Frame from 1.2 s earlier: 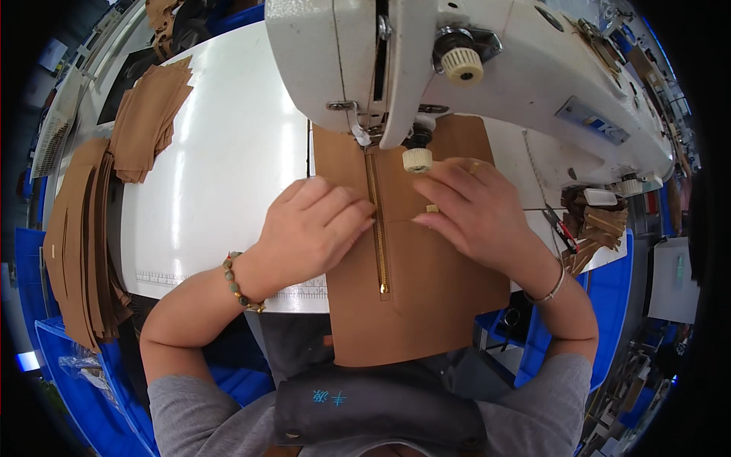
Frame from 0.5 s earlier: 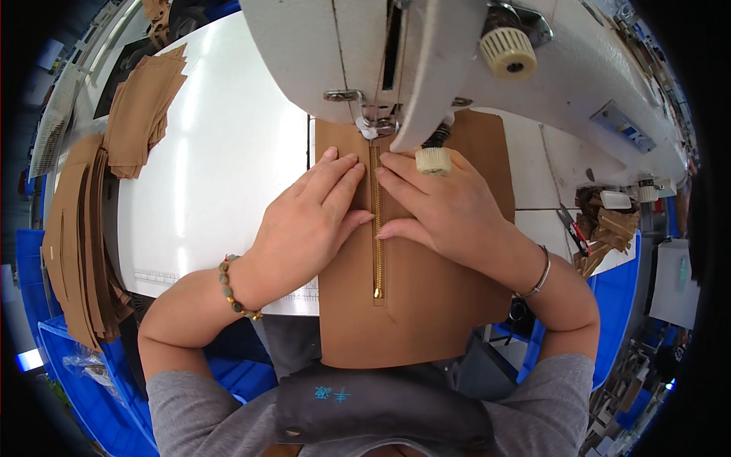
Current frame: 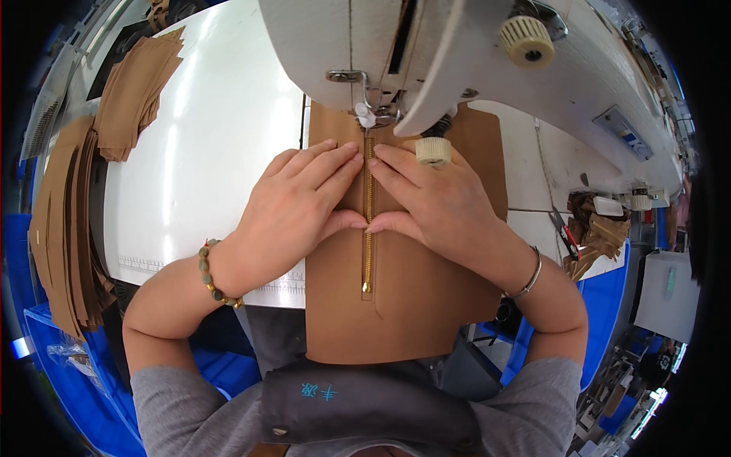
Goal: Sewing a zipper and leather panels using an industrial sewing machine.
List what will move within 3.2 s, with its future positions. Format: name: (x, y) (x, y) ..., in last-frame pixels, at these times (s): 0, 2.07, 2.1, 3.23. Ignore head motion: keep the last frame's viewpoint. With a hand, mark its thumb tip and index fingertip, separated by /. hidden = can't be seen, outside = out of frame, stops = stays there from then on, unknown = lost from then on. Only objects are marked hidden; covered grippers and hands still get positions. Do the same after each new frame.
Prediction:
brown leather panel with gold zipper: (400, 223) (398, 210) (398, 211) (406, 204)
left hand: (356, 227)/(355, 157) (317, 205)/(311, 175) (305, 218)/(298, 196) (366, 319)/(357, 315)
right hand: (374, 232)/(380, 172) (395, 323)/(383, 300) (401, 320)/(389, 298) (536, 210)/(528, 184)

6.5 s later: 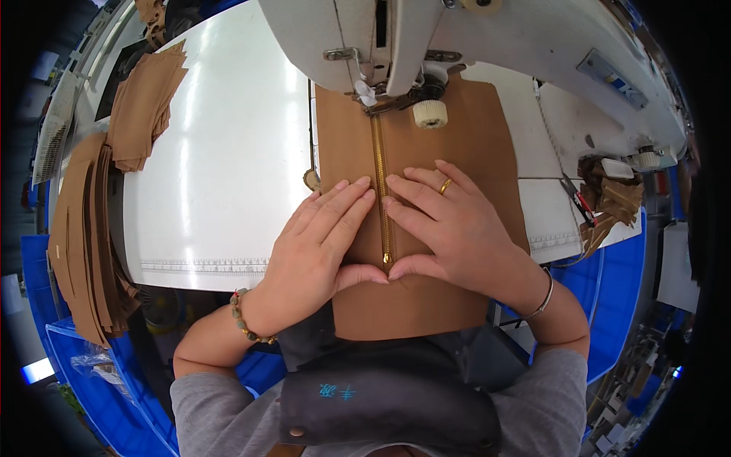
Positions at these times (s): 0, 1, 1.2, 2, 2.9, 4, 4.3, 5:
brown leather panel with gold zipper: (413, 194) (411, 154) (408, 138) (407, 133) (403, 123) (397, 116) stops
left hand: (379, 279)/(370, 196) (378, 224)/(370, 143) (380, 205)/(368, 124) (375, 229)/(372, 170) (377, 177)/(367, 129) stops
right hand: (396, 270)/(392, 202) (398, 224)/(389, 150) (395, 206)/(388, 138) (398, 214)/(387, 173) (397, 171)/(389, 130) (396, 174)/(389, 129) (396, 171)/(389, 125) (395, 168)/(390, 125)

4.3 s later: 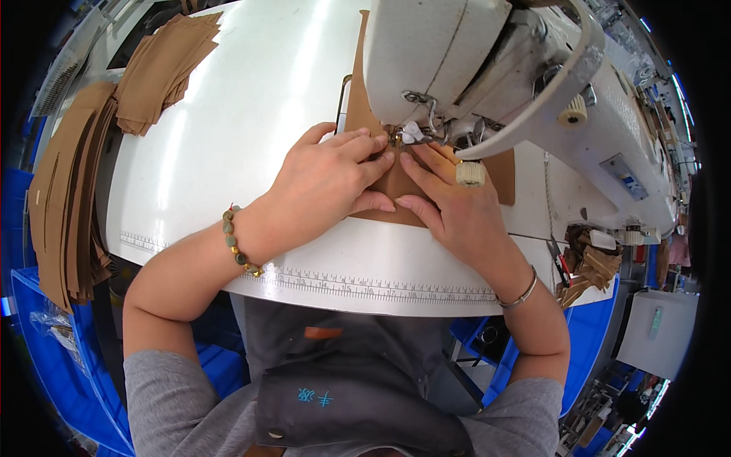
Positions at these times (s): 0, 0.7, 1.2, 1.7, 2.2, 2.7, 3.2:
brown leather panel with gold zipper: (417, 152) (417, 151) (424, 152) (450, 196) (446, 194) (445, 186) (444, 182)
left hand: (384, 209)/(387, 158) (385, 206)/(384, 158) (383, 203)/(384, 159) (373, 218)/(379, 160) (380, 226)/(379, 164) (384, 221)/(380, 159) (386, 217)/(379, 154)
right hand: (403, 203)/(408, 158) (403, 201)/(408, 158) (424, 199)/(434, 174) (393, 250)/(391, 221) (398, 223)/(404, 176) (404, 220)/(407, 180) (403, 214)/(405, 177)

